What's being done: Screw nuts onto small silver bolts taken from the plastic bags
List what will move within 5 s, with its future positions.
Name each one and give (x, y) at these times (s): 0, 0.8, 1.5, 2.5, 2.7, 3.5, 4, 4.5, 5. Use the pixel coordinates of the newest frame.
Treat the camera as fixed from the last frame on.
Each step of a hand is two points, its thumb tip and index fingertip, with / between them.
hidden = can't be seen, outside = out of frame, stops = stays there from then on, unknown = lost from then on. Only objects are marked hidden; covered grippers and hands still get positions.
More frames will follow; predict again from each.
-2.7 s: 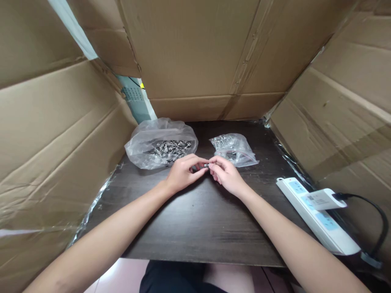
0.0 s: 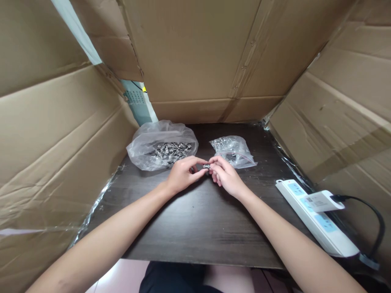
right hand: (210, 164)/(209, 165) (209, 164)/(210, 169) (208, 164)/(209, 172) (210, 166)/(212, 174) stops

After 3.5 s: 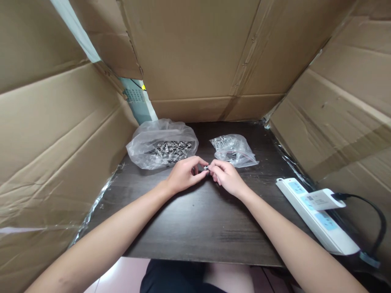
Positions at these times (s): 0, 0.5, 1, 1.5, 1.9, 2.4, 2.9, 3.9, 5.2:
right hand: (208, 166)/(212, 175) (208, 164)/(212, 175) (208, 163)/(211, 176) (207, 163)/(210, 174) (208, 166)/(208, 170) (208, 167)/(207, 168) (208, 166)/(205, 169) stops

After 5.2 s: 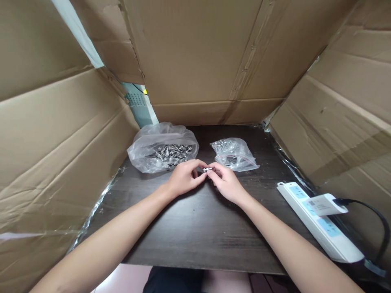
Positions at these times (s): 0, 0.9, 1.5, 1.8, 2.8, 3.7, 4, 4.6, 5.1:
right hand: (207, 170)/(205, 172) (207, 171)/(205, 172) (207, 169)/(205, 171) (207, 169)/(206, 170) (209, 167)/(209, 174) (211, 173)/(209, 168) (209, 171)/(210, 175) (211, 172)/(208, 171) (216, 173)/(203, 167)

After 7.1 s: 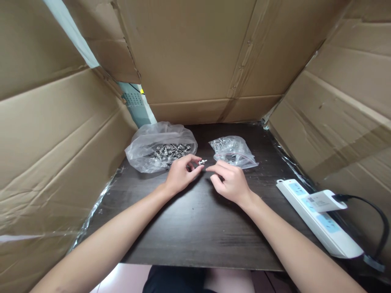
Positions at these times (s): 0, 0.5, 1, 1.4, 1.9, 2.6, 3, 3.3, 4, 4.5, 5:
small silver bolt with nuts: (202, 162) (203, 163) (205, 168) stops
left hand: (202, 166)/(201, 161) (203, 167)/(202, 163) (205, 172)/(205, 168) (205, 173)/(206, 169) stops
right hand: (215, 172)/(203, 168) (214, 171)/(206, 167) (209, 168)/(207, 168) (210, 164)/(214, 177) (208, 167)/(211, 178) (210, 164)/(214, 175) (210, 167)/(209, 170) (209, 168)/(208, 171) (209, 165)/(215, 179) stops

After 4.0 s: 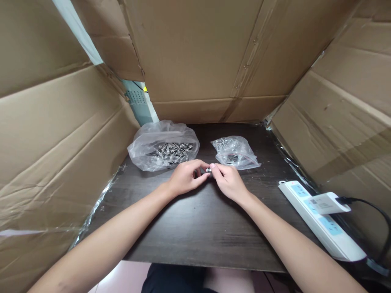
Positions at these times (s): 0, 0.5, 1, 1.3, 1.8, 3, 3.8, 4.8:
right hand: (211, 165)/(217, 179) (211, 165)/(217, 179) (211, 166)/(217, 179) (210, 168)/(216, 179) (211, 167)/(215, 178) (212, 170)/(214, 178) (211, 174)/(213, 179) (211, 174)/(213, 179)

